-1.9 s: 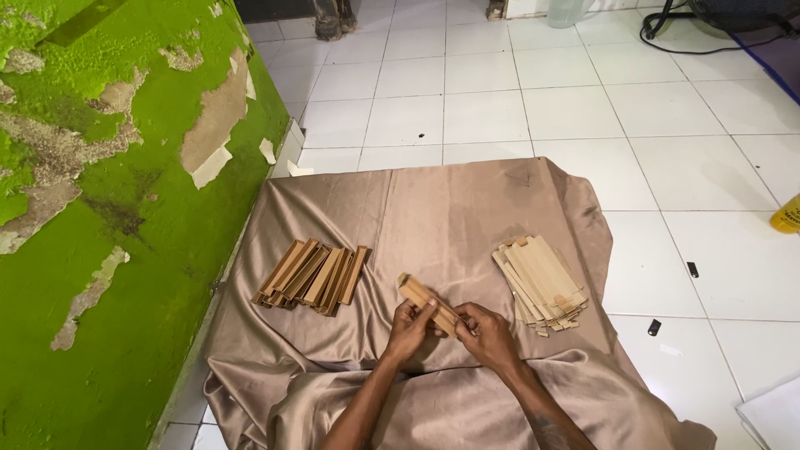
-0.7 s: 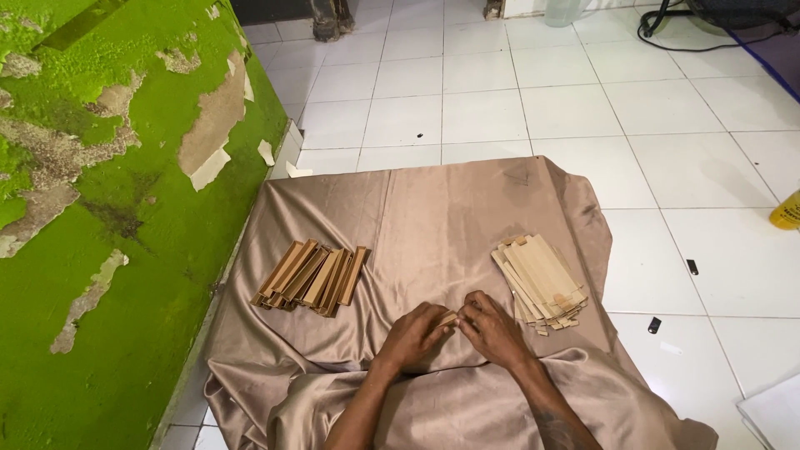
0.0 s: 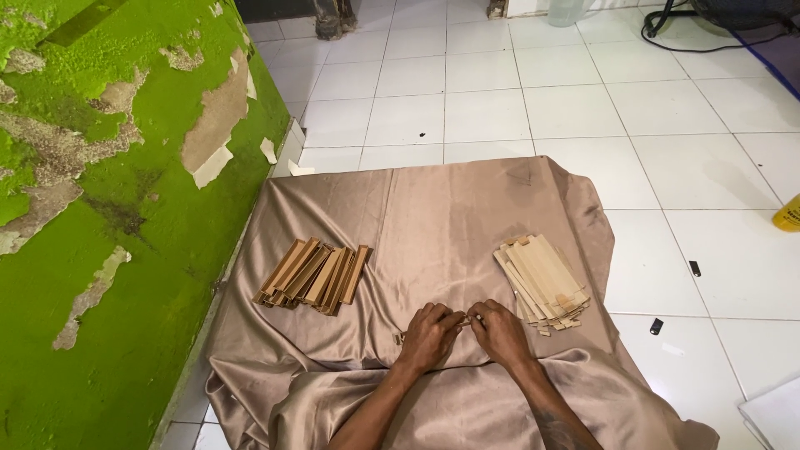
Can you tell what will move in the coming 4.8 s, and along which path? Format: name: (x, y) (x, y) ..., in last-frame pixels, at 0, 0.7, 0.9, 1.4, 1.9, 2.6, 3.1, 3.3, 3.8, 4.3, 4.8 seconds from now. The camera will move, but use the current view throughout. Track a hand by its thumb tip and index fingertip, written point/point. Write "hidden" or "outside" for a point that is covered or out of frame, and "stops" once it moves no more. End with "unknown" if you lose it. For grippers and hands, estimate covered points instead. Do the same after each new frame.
brown cardboard box blank: (450, 324) (449, 327) (450, 329) (461, 328) (430, 311) (459, 319) (463, 318) (464, 319) (466, 323) (468, 329) (469, 330)
left hand: (461, 325)/(465, 314) (461, 327)/(460, 320) (465, 336)/(463, 320) (461, 340)/(454, 332) (440, 311)/(417, 293) (453, 325)/(448, 313) (459, 325)/(454, 314) (460, 324)/(458, 316) (465, 329)/(461, 319) (468, 337)/(463, 322) (469, 339)/(467, 324)
right hand: (473, 317)/(470, 315) (463, 323)/(469, 316) (461, 326)/(467, 320) (480, 323)/(479, 322) (438, 344)/(440, 317) (475, 324)/(467, 308) (481, 313)/(480, 312) (479, 312)/(475, 298) (478, 320)/(487, 325) (481, 325)/(486, 328) (480, 324)/(482, 322)

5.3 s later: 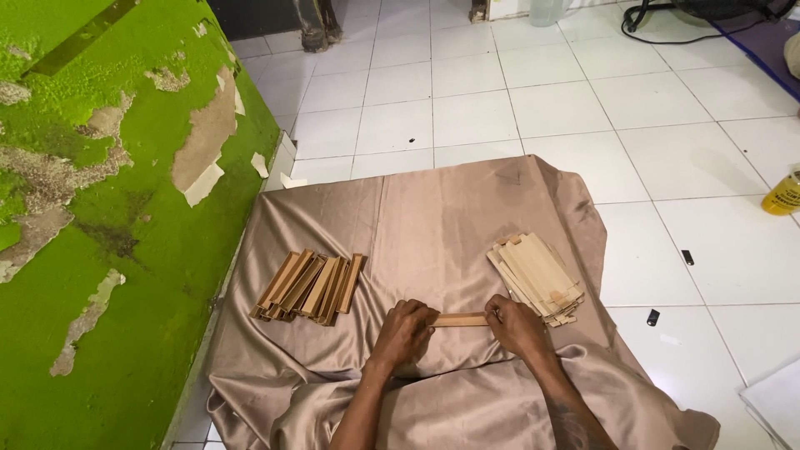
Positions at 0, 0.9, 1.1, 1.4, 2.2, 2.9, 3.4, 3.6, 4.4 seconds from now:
brown cardboard box blank: (459, 320) (456, 324) (453, 323) (455, 325) (453, 327) (306, 276) hidden hidden hidden
brown cardboard box blank: (539, 273) (539, 273) (539, 273) (539, 273) (539, 273) (536, 269) (528, 271) (519, 276) (448, 307)
left hand: (429, 329)/(436, 317) (431, 329)/(435, 328) (434, 332)/(438, 326) (437, 329)/(438, 327) (441, 330)/(441, 319) (325, 305)/(299, 293) (348, 304)/(307, 285) (350, 299)/(309, 279) (441, 331)/(441, 296)
right hand: (489, 312)/(489, 317) (484, 330)/(481, 333) (476, 336)/(473, 331) (473, 330)/(477, 334) (463, 330)/(461, 321) (501, 303)/(530, 275) (521, 301)/(532, 285) (518, 301)/(522, 299) (463, 331)/(450, 323)

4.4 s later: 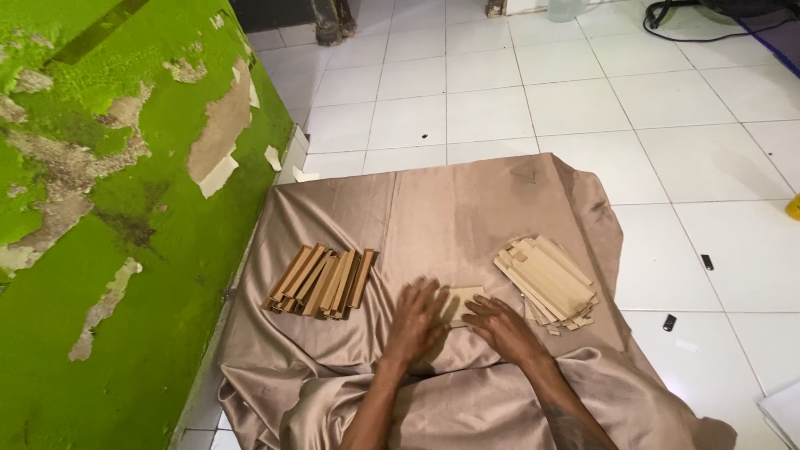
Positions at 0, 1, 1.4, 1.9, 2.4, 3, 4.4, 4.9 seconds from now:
brown cardboard box blank: (459, 306) (455, 307) (454, 308) (454, 306) (455, 308) (457, 331) (465, 313) (465, 316)
left hand: (450, 330)/(452, 295) (449, 326)/(447, 325) (437, 320)/(434, 323) (444, 320)/(445, 322) (465, 326)/(429, 321) (454, 332)/(465, 320) (457, 326)/(457, 322) (455, 322)/(450, 321)
right hand: (472, 330)/(460, 322) (465, 327)/(466, 333) (479, 321)/(481, 320) (471, 327)/(461, 323) (473, 335)/(479, 335) (470, 339)/(465, 329) (475, 326)/(475, 327) (478, 324)/(478, 324)

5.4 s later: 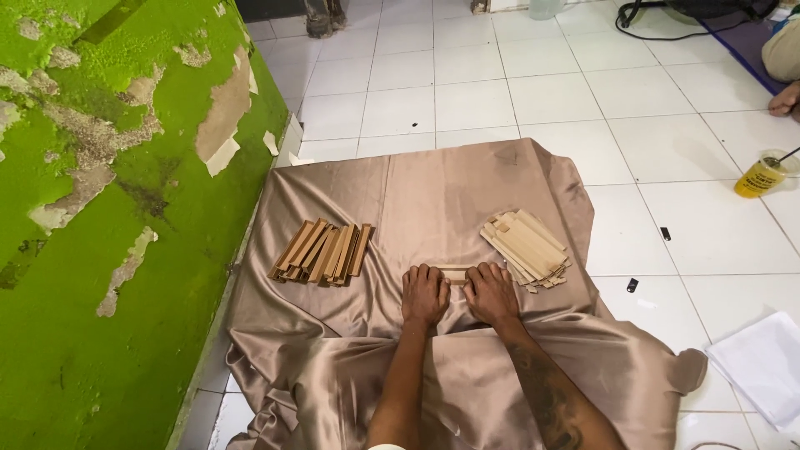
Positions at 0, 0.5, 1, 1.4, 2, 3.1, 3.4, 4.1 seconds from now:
right hand: (466, 282)/(471, 280) (465, 282)/(470, 279) (467, 283)/(472, 281) (470, 277)/(473, 276) (472, 275)/(475, 275) (465, 278)/(459, 263) (462, 277)/(461, 273) (464, 281)/(468, 280)

